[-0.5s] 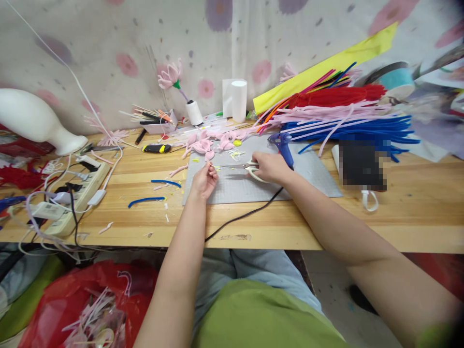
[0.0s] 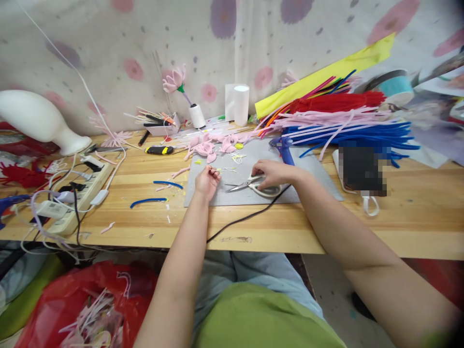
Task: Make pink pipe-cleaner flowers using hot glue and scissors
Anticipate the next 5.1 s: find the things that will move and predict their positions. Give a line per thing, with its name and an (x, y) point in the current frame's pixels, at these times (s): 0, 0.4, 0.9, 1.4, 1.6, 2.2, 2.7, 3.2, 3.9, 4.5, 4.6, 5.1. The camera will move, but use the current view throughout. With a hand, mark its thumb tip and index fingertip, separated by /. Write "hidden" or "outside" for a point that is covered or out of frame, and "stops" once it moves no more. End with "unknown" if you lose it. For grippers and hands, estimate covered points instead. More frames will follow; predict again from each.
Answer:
small bunch of yellow-white flower stamens: (216, 171) (222, 172) (223, 172) (214, 171) hidden hidden hidden hidden hidden hidden hidden (208, 163)
left hand: (210, 163)/(210, 168) (222, 163)/(224, 168) (216, 164)/(217, 168) (209, 166)/(212, 168) (204, 165)/(205, 166) (192, 164)/(194, 165) (180, 165)/(186, 166) (181, 166)/(181, 166) (188, 161)/(192, 164) (202, 174)/(200, 177) (201, 173)/(200, 176) (216, 164)/(210, 161)
right hand: (258, 188)/(253, 177) (226, 175)/(230, 166) (230, 174)/(235, 166) (238, 167)/(245, 160) (239, 165)/(246, 159) (245, 163)/(239, 163) (234, 162)/(227, 164) (229, 153)/(225, 153) (234, 146)/(236, 152) (257, 164)/(257, 164) (261, 164)/(261, 164) (252, 162)/(256, 160)

